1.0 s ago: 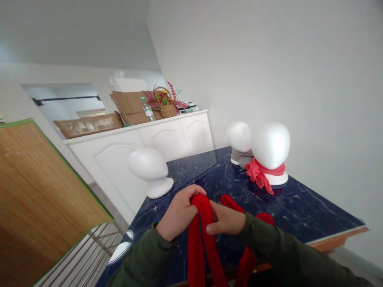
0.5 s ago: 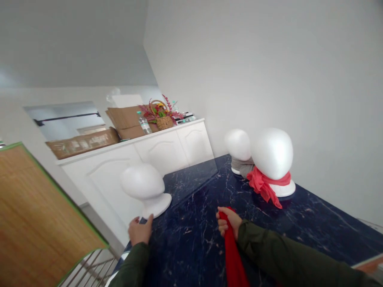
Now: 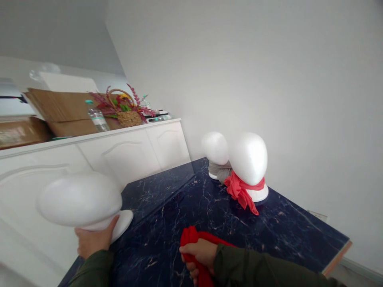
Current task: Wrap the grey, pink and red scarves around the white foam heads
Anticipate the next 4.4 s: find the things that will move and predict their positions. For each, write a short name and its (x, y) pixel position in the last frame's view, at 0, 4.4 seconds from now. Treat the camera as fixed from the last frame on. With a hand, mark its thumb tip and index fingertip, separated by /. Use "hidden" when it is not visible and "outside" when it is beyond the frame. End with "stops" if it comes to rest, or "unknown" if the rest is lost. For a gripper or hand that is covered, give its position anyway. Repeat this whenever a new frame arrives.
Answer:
bare white foam head: (86, 204) (148, 261)
right hand: (183, 251)/(182, 262) (215, 148)/(209, 159)

